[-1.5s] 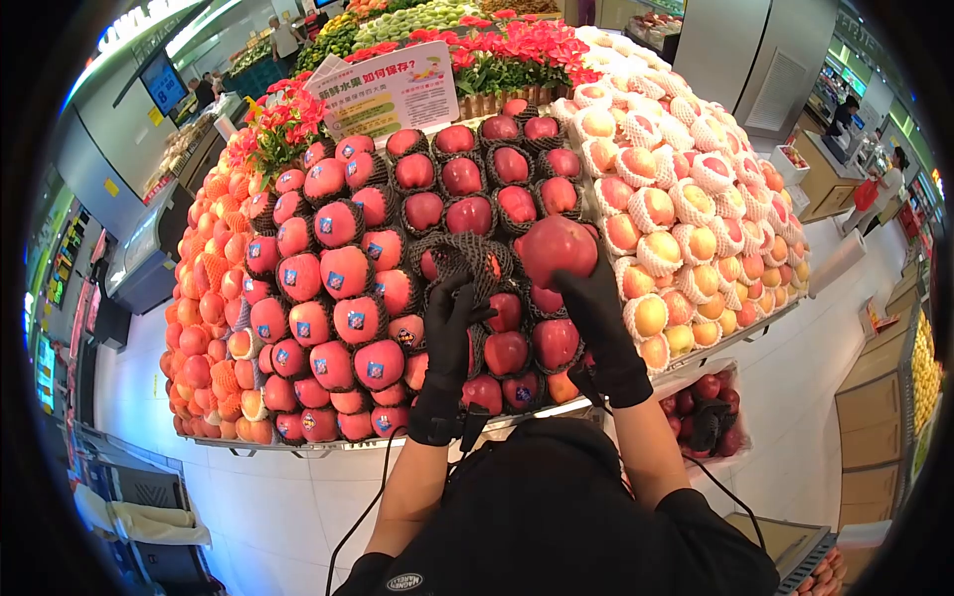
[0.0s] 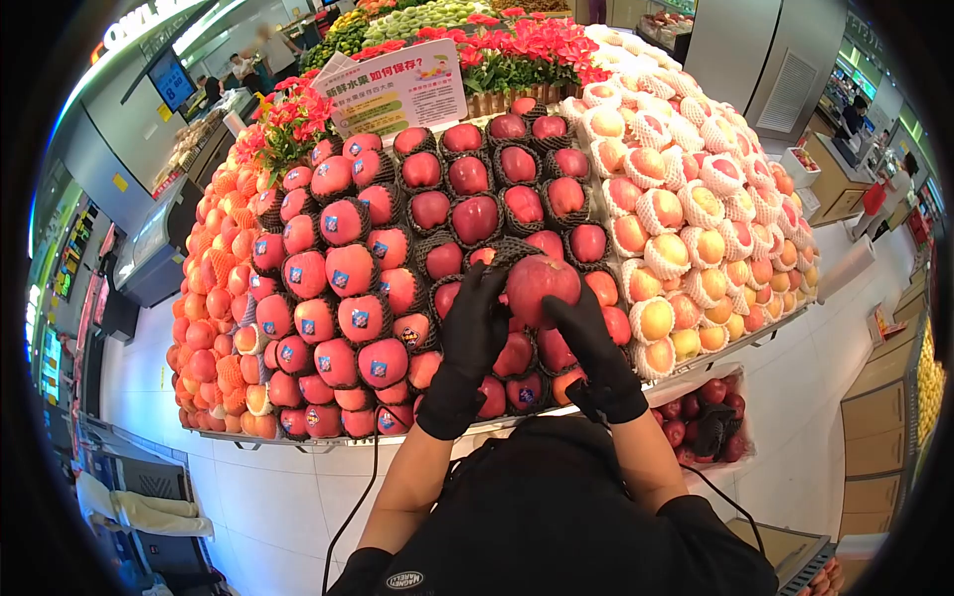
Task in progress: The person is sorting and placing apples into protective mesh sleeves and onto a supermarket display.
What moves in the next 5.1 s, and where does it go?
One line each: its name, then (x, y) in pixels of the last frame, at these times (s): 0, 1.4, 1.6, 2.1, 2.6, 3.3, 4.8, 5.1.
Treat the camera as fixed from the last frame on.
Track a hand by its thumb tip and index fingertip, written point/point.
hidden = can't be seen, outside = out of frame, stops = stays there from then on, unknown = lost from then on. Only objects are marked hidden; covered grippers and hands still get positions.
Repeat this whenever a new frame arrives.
dark red apple: (541, 289) (554, 282) (534, 281) (517, 292) (505, 286) (509, 301) stops
black foam mesh sleeve: (502, 265) (527, 275) (516, 271) (499, 282) (489, 269) (492, 283) (490, 284) (489, 294)
left hand: (505, 308)/(501, 269) (511, 304)/(499, 277) (521, 303)/(509, 275) (498, 304)/(496, 276) (491, 304)/(489, 275) (496, 321)/(472, 273) (503, 314)/(486, 287) (528, 316)/(482, 274)
right hand: (547, 305)/(548, 262) (526, 307)/(579, 246) (518, 309)/(565, 248) (513, 326)/(529, 256) (537, 301)/(545, 283) (541, 300)/(541, 268) (539, 308)/(548, 285) (497, 335)/(531, 267)

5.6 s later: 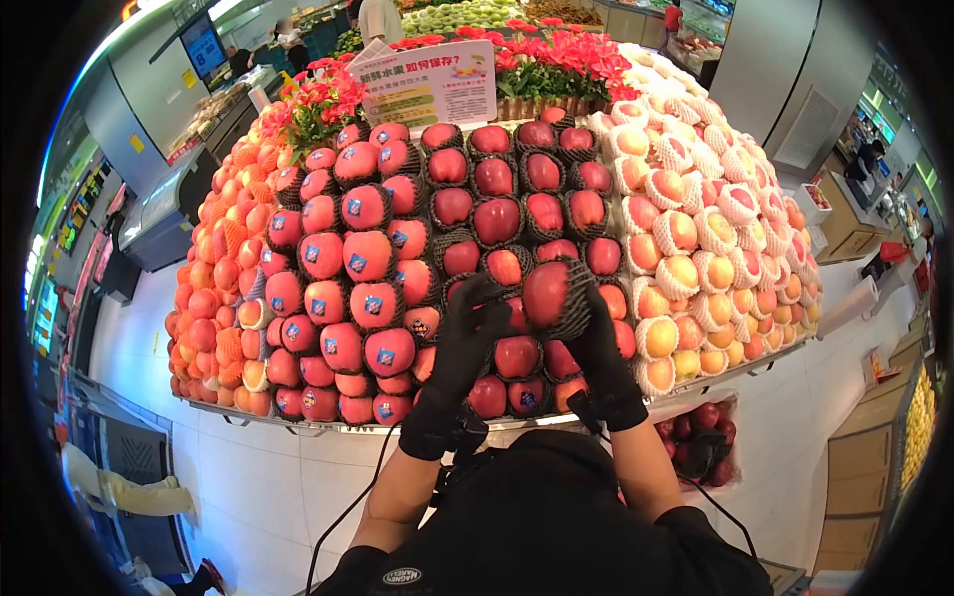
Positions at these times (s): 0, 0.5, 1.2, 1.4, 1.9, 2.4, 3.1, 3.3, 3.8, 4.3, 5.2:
dark red apple: (555, 295) (563, 292) (521, 298) (516, 296) (494, 296) (537, 258) (553, 137) (547, 108) (518, 84) (512, 105) (510, 116)
black foam mesh sleeve: (572, 297) (569, 292) (502, 294) (499, 291) (476, 296) (511, 255) (530, 138) (525, 110) (503, 87) (501, 107) (490, 118)
left hand: (503, 312)/(490, 277) (504, 303)/(496, 274) (473, 287)/(504, 268) (474, 291)/(508, 280) (450, 294)/(493, 284) (441, 311)/(446, 295) (415, 302)/(445, 295) (413, 299)/(445, 295) (444, 302)/(461, 300) (443, 295)/(461, 295) (441, 301)/(456, 301)
right hand: (584, 287)/(564, 268) (578, 292)/(582, 258) (524, 311)/(558, 247) (496, 328)/(533, 249) (465, 322)/(501, 263) (518, 272)/(549, 233) (535, 150)/(557, 122) (531, 119)/(556, 94) (503, 94)/(530, 80) (496, 112)/(522, 97) (513, 104)/(530, 106)

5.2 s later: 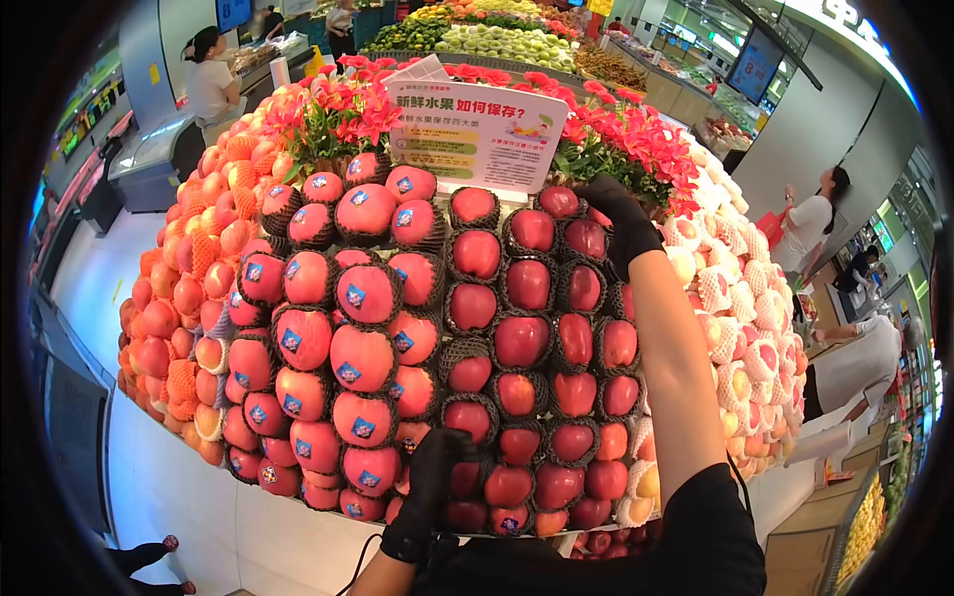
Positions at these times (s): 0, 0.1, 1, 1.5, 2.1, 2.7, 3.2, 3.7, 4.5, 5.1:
left hand: (446, 439)/(462, 438) (445, 444)/(461, 447) (433, 463)/(436, 484) (405, 470)/(429, 488) (375, 468)/(400, 487) (424, 483)/(442, 498) (494, 503)/(504, 513) (548, 546)/(552, 544) (585, 570)/(582, 574) (592, 581)/(583, 584)
right hand: (571, 192)/(587, 197) (579, 196)/(592, 199) (625, 426)/(621, 442) (593, 480)/(590, 491) (580, 526)/(579, 525) (606, 557)/(599, 555) (598, 574)/(597, 574) (616, 594)/(614, 592) outside (579, 577)/(582, 577)

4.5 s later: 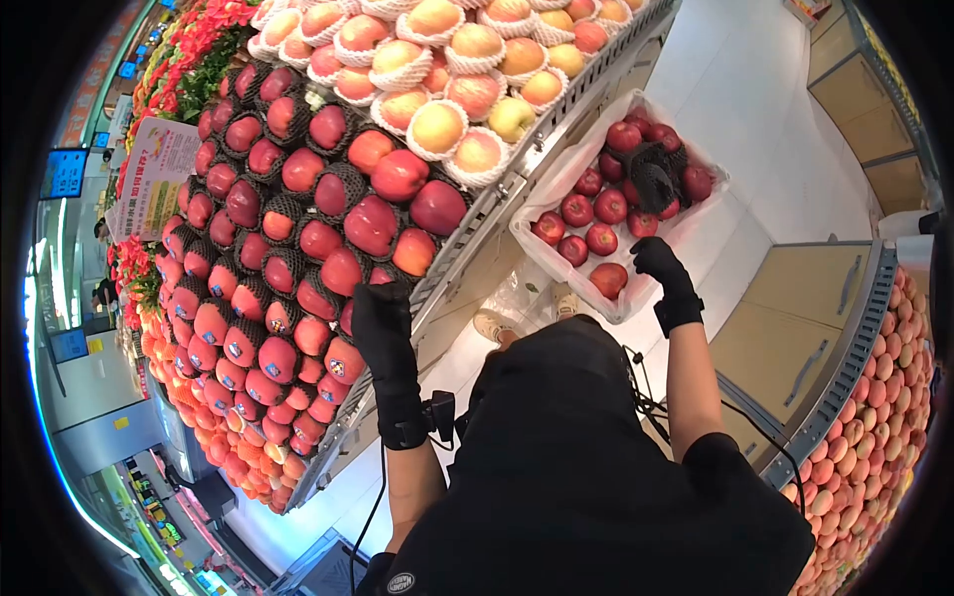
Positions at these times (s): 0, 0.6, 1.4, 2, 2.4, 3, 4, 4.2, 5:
red-orange streaked apple: (608, 279) (608, 279) (606, 279) (605, 276) (612, 253) (597, 177) (443, 242) (421, 248) (376, 254)
left hand: (356, 289)/(391, 290) (384, 292)/(412, 298) (379, 314)/(414, 317) (378, 320)/(404, 321) (362, 322)/(394, 320) (373, 327)/(404, 327) (425, 269)/(411, 246) (399, 277)/(399, 252) (371, 293)/(344, 266)
right hand: (641, 256)/(636, 248) (607, 260)/(614, 257) (604, 285)/(614, 267) (603, 288)/(609, 266) (611, 257)/(610, 245) (614, 169)/(595, 167) (454, 218)/(438, 218) (450, 218)/(432, 215) (397, 227)/(375, 233)

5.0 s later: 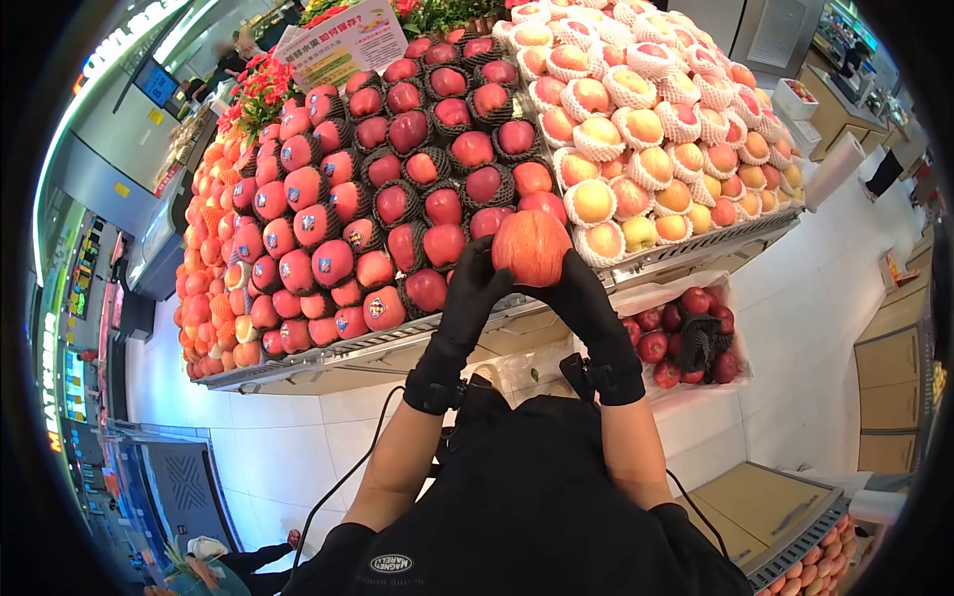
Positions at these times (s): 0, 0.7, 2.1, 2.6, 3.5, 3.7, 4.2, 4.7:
red-orange streaked apple: (531, 249) (463, 214) (357, 191) (333, 198) (321, 202) (317, 208) (316, 201) (330, 206)
left hand: (510, 270)/(497, 238) (447, 235)/(451, 207) (363, 221)/(369, 195) (350, 222)/(334, 192) (336, 235)/(307, 185) (333, 237)/(312, 186) (320, 228)/(329, 192) (310, 211)/(347, 194)
right hand: (570, 243)/(534, 236) (500, 209)/(496, 195) (366, 208)/(382, 168) (363, 193)/(371, 173) (336, 190)/(340, 169) (332, 192)/(333, 167) (343, 201)/(340, 170) (321, 244)/(336, 171)

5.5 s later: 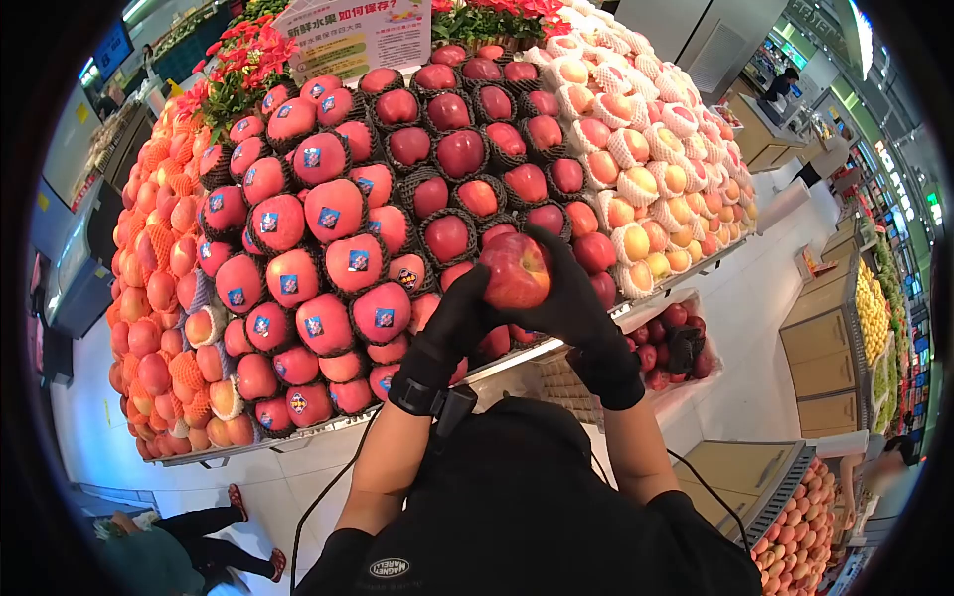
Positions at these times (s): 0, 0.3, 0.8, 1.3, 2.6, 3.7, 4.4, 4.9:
red-orange streaked apple: (514, 271) (509, 275) (543, 274) (587, 290) (597, 334) (544, 298) (478, 277) (494, 255)
black foam mesh sleeve: (684, 349) (684, 349) (684, 349) (684, 349) (693, 357) (704, 347) (666, 274) (588, 222)
left hand: (479, 264)/(509, 258) (546, 312)/(513, 258) (575, 308)/(527, 253) (593, 326)/(581, 269) (601, 354)/(589, 313) (564, 325)/(520, 272) (504, 305)/(475, 267) (511, 277)/(491, 243)
right hand: (500, 312)/(532, 225) (573, 276)/(571, 265) (624, 351)/(626, 358) (647, 370)/(643, 376) (675, 377)/(679, 367) (713, 348)/(713, 344) (681, 276)/(679, 268) (606, 217)/(604, 207)

